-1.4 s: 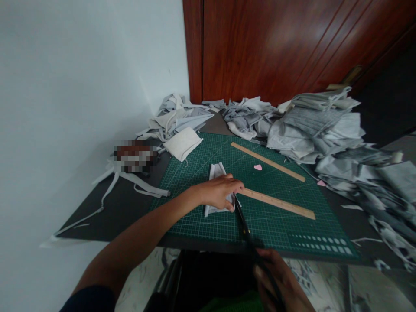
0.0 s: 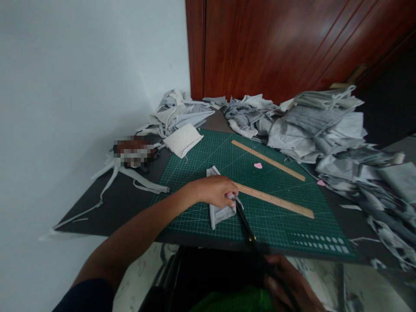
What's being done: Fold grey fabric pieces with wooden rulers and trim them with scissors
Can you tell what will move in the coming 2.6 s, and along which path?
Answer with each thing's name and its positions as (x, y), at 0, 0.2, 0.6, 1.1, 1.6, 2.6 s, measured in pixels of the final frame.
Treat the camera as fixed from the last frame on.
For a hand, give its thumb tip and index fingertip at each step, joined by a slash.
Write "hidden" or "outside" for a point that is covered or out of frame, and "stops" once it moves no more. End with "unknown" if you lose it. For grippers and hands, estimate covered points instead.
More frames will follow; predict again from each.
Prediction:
left hand: (232, 209)/(234, 201) (228, 202)/(235, 200) (227, 204)/(232, 196) (228, 204)/(235, 195) (228, 204)/(232, 196) (228, 203)/(230, 191)

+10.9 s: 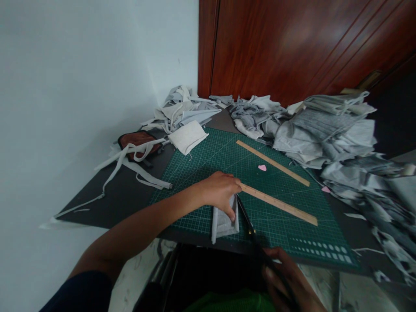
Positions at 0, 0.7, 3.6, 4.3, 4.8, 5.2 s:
black tailor's scissors: (256, 242) (254, 237) (266, 243) stops
folded grey fabric piece: (224, 216) (224, 216) (238, 225) stops
left hand: (232, 223)/(235, 197) (233, 223)/(240, 191) (233, 212)/(242, 202) (232, 211)/(238, 200) stops
right hand: (266, 261)/(261, 257) (259, 256)/(257, 252) (285, 266)/(278, 257) (281, 260)/(272, 255) stops

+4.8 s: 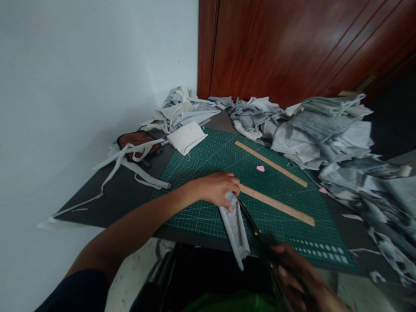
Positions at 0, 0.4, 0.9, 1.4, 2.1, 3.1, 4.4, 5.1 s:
black tailor's scissors: (263, 242) (262, 242) (263, 242) (263, 242) (261, 232) (260, 235) (260, 235) (259, 230)
left hand: (230, 212)/(235, 200) (230, 211)/(233, 199) (229, 212)/(232, 197) (229, 212)/(232, 198) (229, 209)/(237, 195) (229, 211)/(228, 195) (228, 212)/(230, 195) (231, 209)/(234, 190)
right hand: (280, 261)/(274, 254) (278, 263)/(272, 257) (278, 264)/(272, 256) (282, 265)/(272, 256) (273, 250)/(269, 244) (272, 251)/(268, 245) (273, 253)/(268, 245) (267, 246)/(265, 241)

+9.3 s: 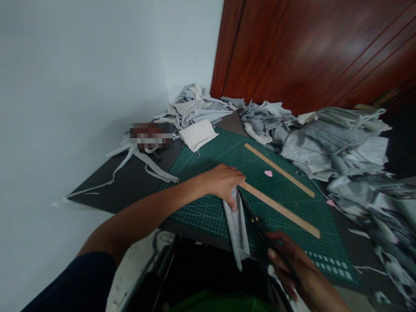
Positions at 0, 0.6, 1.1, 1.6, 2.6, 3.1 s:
left hand: (236, 213)/(237, 188) (233, 213)/(236, 187) (236, 212)/(236, 188) (237, 211)/(235, 187) (233, 202)/(227, 184) (232, 200)/(234, 186)

